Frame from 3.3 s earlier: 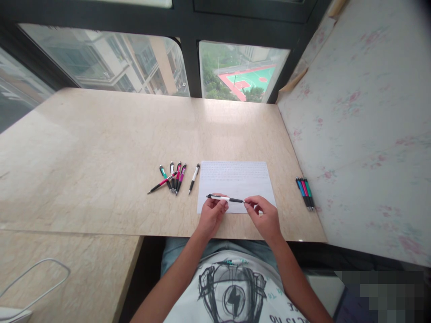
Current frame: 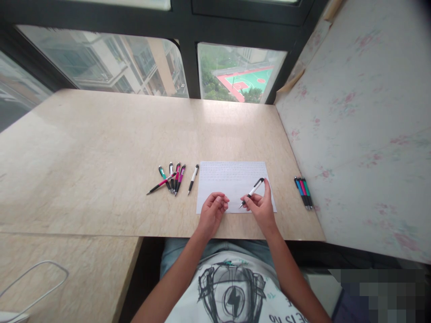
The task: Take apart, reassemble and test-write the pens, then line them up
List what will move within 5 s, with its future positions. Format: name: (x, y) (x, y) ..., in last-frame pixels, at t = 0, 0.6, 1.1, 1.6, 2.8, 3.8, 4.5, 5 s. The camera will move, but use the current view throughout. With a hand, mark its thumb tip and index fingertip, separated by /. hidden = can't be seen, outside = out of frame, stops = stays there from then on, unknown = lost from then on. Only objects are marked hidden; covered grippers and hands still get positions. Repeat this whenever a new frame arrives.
white pen with black grip: (252, 192) (253, 191) (253, 191) (256, 190) (261, 180) stops
right hand: (245, 197)/(263, 181) (248, 195)/(262, 180) (250, 194)/(266, 179) (252, 194)/(270, 180) (250, 172)/(250, 182) stops

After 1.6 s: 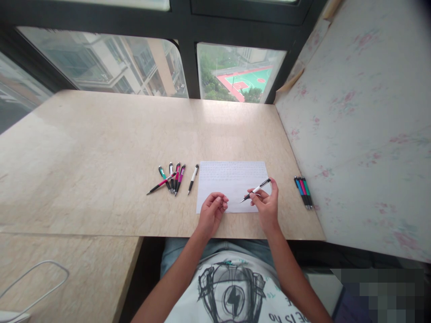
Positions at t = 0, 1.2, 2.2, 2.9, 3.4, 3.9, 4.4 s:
white pen with black grip: (256, 190) (261, 180) (258, 181) (259, 181) (259, 181) (259, 181) (264, 179)
right hand: (252, 194)/(270, 180) (250, 172)/(250, 182) (248, 174)/(249, 183) (249, 174)/(250, 184) (249, 174)/(250, 184) (250, 174)/(251, 184) (258, 170)/(251, 179)

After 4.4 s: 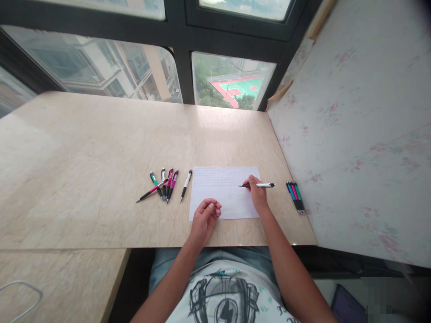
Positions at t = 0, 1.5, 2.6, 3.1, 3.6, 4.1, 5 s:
white pen with black grip: (257, 185) (248, 207) (261, 200) (260, 198) (285, 192) (288, 194) (289, 193)
right hand: (251, 175)/(245, 185) (248, 193)/(245, 182) (274, 196)/(271, 192) (259, 199)/(261, 203) (286, 198)/(285, 198) (290, 198)/(290, 200) (292, 198)/(293, 200)

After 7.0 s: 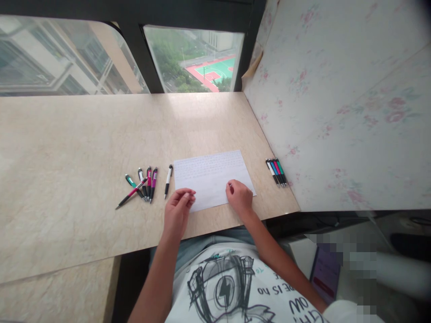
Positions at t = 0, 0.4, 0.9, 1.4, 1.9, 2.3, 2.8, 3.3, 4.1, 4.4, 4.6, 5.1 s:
white pen with black grip: (168, 181) (168, 181) (168, 181) (168, 181) (168, 181) (168, 181) (171, 182) (185, 187) (201, 196) stops
small silver pen tip cone: hidden hidden hidden hidden hidden hidden hidden (203, 197) (212, 196) (215, 195) (217, 195) (217, 192)
black rubber pen grip sleeve: hidden hidden hidden hidden hidden hidden hidden (197, 193) (214, 195) (213, 196) (210, 196) (210, 194)
pink pen with black grip: (131, 193) (131, 193) (125, 202) (121, 206) (119, 208) (119, 206) (131, 195) stops
left hand: (189, 194)/(190, 192) (159, 189)/(150, 183) (157, 188)/(149, 184) (154, 189)/(150, 190) (153, 190)/(150, 192) (153, 192)/(151, 190) (172, 186)/(170, 185) (192, 191)/(192, 188) (208, 197)/(207, 196) (207, 196)/(206, 196) (205, 195)/(205, 195) (204, 194)/(204, 193)
right hand: (229, 186)/(228, 188) (230, 185)/(228, 187) (230, 185)/(228, 187) (229, 185)/(228, 187) (229, 186)/(227, 187) (229, 186)/(227, 188) (229, 186)/(227, 188) (229, 186)/(225, 187) (222, 189)/(223, 204) (219, 193)/(220, 204) (216, 198)/(215, 197) (216, 196)/(214, 193)

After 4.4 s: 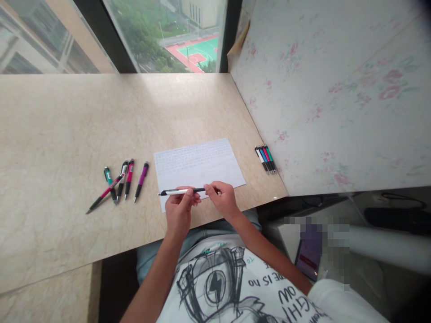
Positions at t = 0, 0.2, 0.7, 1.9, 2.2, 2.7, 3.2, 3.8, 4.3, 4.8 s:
white pen with black grip: (185, 191) (182, 190) (181, 190) (183, 191) (182, 191) (180, 192) (172, 194) (174, 194) (171, 192) (171, 192)
small silver pen tip cone: (201, 189) (203, 189) (203, 186) hidden hidden (194, 171) (185, 172) stops
black rubber pen grip sleeve: (199, 189) (196, 190) (195, 187) (196, 187) (195, 187) (193, 188) (185, 189) (187, 188) (206, 169) (194, 169)
left hand: (192, 190)/(192, 190) (190, 189)/(190, 189) (189, 188)/(189, 187) (192, 191)/(192, 187) (192, 191)/(191, 188) (188, 192)/(188, 188) (181, 193)/(181, 189) (178, 193)/(178, 190) (175, 191)/(175, 188) (176, 190)/(177, 187)
right hand: (205, 186)/(207, 197) (202, 192)/(201, 190) (202, 189)/(200, 186) (216, 177)/(215, 179) (218, 166)/(214, 166) (192, 170)/(190, 171) (198, 170)/(195, 173) (195, 186)/(194, 186) (212, 171)/(212, 169) (198, 172)/(196, 171)

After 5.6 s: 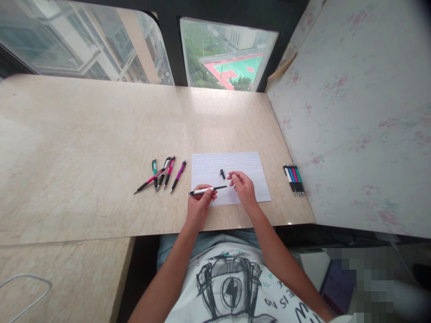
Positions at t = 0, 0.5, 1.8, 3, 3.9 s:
black front pen barrel: (220, 188) (221, 190) (223, 192) (222, 191) (234, 189)
right hand: (232, 175)/(228, 176) (226, 190)/(225, 193) (228, 188)/(225, 196) (228, 192)/(227, 195) (237, 191)/(232, 190)

